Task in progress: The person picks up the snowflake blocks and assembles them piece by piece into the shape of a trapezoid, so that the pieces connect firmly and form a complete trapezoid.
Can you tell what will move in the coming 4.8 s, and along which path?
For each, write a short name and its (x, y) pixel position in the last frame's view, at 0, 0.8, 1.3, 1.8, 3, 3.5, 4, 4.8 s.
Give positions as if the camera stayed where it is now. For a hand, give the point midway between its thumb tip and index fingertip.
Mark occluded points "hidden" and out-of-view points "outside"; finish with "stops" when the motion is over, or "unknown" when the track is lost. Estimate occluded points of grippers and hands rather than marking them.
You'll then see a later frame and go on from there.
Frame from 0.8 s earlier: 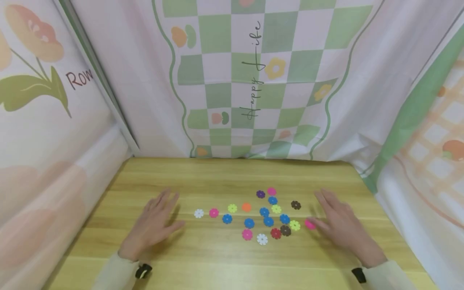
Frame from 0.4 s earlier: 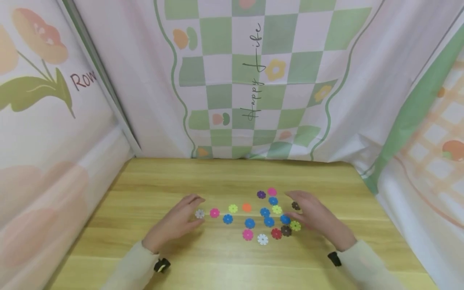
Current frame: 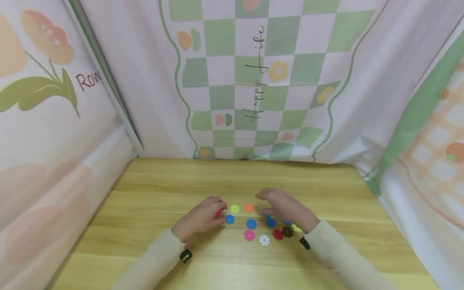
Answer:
blue snowflake block: (230, 219) (231, 219) (232, 221) (230, 215) (234, 213) (223, 204) (191, 188) (192, 189)
orange snowflake block: (249, 208) (248, 207) (250, 208) (252, 205) (241, 209) (217, 195) (198, 184) (200, 187)
left hand: (235, 216) (240, 221) (242, 222) (238, 214) (241, 214) (230, 204) (200, 188) (201, 189)
right hand: (267, 206) (256, 209) (260, 208) (262, 206) (251, 212) (245, 207) (223, 206) (216, 215)

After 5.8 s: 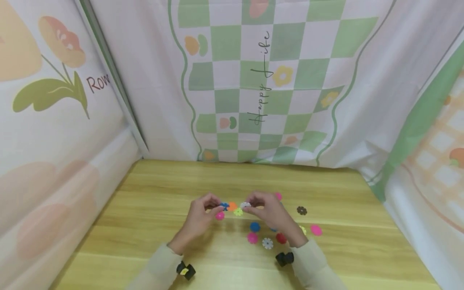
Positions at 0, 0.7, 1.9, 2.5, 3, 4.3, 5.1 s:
blue snowflake block: (225, 206) (229, 208) (229, 219) (218, 221) (200, 210) hidden hidden
orange snowflake block: (233, 206) (236, 208) (237, 216) (224, 217) (204, 204) (222, 214) (221, 214)
white snowflake block: (245, 206) (245, 207) (245, 213) (229, 209) (208, 197) (226, 208) (225, 209)
pink snowflake block: (220, 215) (220, 215) hidden hidden (218, 215) (235, 202) (231, 207)
left hand: (233, 206) (237, 208) (239, 211) (236, 209) (216, 196) (235, 208) (235, 209)
right hand: (253, 209) (252, 209) (251, 217) (238, 215) (227, 215) (245, 201) (241, 204)

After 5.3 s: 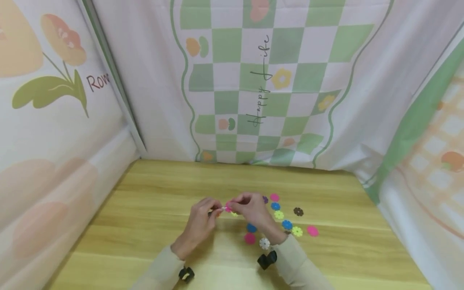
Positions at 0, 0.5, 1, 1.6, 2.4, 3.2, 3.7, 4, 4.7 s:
blue snowflake block: hidden hidden (208, 218) (210, 219) (214, 226) (213, 227) (218, 238) stops
orange snowflake block: (218, 214) (216, 214) hidden hidden (218, 220) (216, 221) (220, 231) stops
white snowflake block: (223, 209) (220, 210) (215, 205) (217, 206) (223, 213) (221, 214) (223, 223) stops
pink snowflake block: (229, 208) (225, 207) (214, 196) (216, 198) (223, 204) (222, 207) (225, 213) stops
yellow snowflake block: (234, 213) (234, 213) (234, 213) (236, 212) (231, 196) (224, 200) (228, 209) stops
left hand: (234, 209) (237, 206) (226, 198) (228, 199) (235, 206) stops
right hand: (239, 204) (234, 201) (239, 204) (244, 213) (239, 192) (233, 196) (233, 203) (248, 207) (260, 227)

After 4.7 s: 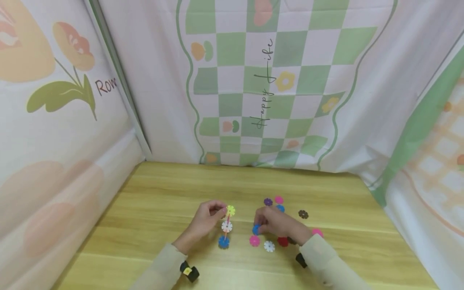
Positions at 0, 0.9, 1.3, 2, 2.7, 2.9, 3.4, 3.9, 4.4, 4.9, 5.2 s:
blue snowflake block: (224, 242) (225, 244) (223, 244) (220, 243) (226, 253) (225, 250) (225, 248) (226, 245) (226, 240) (225, 237) (225, 237)
orange snowflake block: (225, 235) (226, 236) (224, 236) (222, 235) (226, 245) (225, 243) (225, 241) (226, 239) (226, 236) stops
blue snowflake block: (257, 229) (240, 204) (237, 207) (234, 207) (235, 213) (234, 212) stops
pink snowflake block: (254, 240) (254, 240) (254, 240) (254, 240) (254, 240) (254, 240) (254, 240) (252, 233) (245, 205) (242, 203) (239, 205)
left hand: (237, 210) (237, 209) (238, 209) (237, 209) (246, 215) (244, 214) stops
right hand: (265, 229) (252, 204) (248, 207) (246, 207) (247, 215) (254, 218) (263, 241) (261, 232) (255, 205) (251, 203) (248, 205)

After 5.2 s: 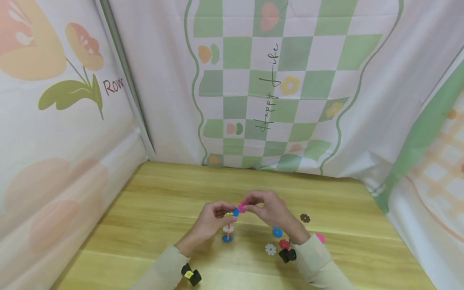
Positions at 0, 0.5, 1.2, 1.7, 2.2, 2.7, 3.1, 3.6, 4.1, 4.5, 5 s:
blue snowflake block: (228, 238) (224, 240) (234, 263) (233, 263) (234, 263) (234, 265) (234, 266) (234, 265) (231, 267) stops
orange snowflake block: (228, 234) (225, 236) (233, 255) (233, 254) (233, 255) (232, 256) (232, 257) (232, 257) (230, 258) stops
white snowflake block: (228, 229) (226, 230) (232, 245) (231, 245) (231, 246) (231, 246) (231, 247) (231, 247) (229, 248) stops
yellow snowflake block: (229, 214) (227, 214) (230, 229) stops
blue snowflake block: (236, 212) (234, 211) (234, 222) (234, 222) (233, 222) (233, 222) (233, 222) stops
pink snowflake block: (242, 207) (238, 207) (239, 215) (238, 215) (237, 215) (238, 216) stops
purple snowflake block: (270, 205) (270, 205) (270, 205) (270, 205) (269, 205) (266, 204) (257, 203) (245, 206) (242, 210) stops
right hand: (251, 208) (247, 206) (257, 202) (280, 200) (278, 206) (278, 203) (269, 203) (256, 204) (254, 209) stops

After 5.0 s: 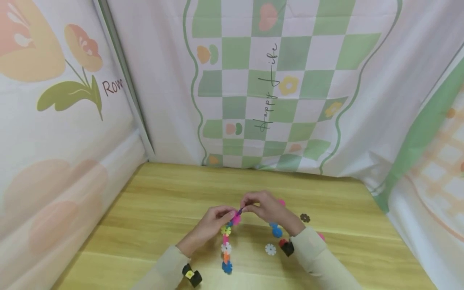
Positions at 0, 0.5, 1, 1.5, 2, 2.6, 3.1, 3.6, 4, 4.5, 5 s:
blue snowflake block: (227, 267) (226, 264) (229, 260) (227, 258) (225, 261) (227, 261) (228, 262) (222, 266) (233, 274) (239, 269) (239, 264)
orange snowflake block: (227, 258) (226, 254) (228, 251) (226, 248) (223, 251) (225, 252) (225, 253) (220, 256) (230, 264) (234, 261) (233, 256)
white snowflake block: (226, 248) (226, 244) (226, 242) (225, 239) (222, 241) (223, 243) (223, 244) (219, 246) (227, 255) (230, 253) (228, 249)
blue snowflake block: (230, 225) (228, 222) (227, 219) (226, 216) (223, 218) (223, 219) (221, 220) (221, 223) (225, 230) (222, 230) (219, 226)
pink snowflake block: (236, 219) (236, 215) (233, 212) (231, 210) (230, 212) (228, 212) (227, 214) (227, 216) (227, 222) (224, 221) (220, 218)
purple snowflake block: (240, 211) (240, 208) (237, 205) (235, 203) (231, 204) (230, 204) (229, 204) (229, 209) (229, 214) (224, 213) (220, 210)
pink snowflake block: (282, 202) (282, 202) (281, 202) (280, 202) (273, 203) (239, 196) (233, 198) (232, 203) (232, 206) (226, 206) (221, 203)
left hand: (247, 214) (249, 219) (246, 214) (240, 206) (240, 206) (239, 204) (240, 205) (242, 208) (241, 206) (234, 206) (231, 202)
right hand: (251, 211) (251, 208) (259, 201) (289, 202) (281, 202) (248, 194) (243, 197) (241, 201) (241, 203) (273, 231) (278, 250)

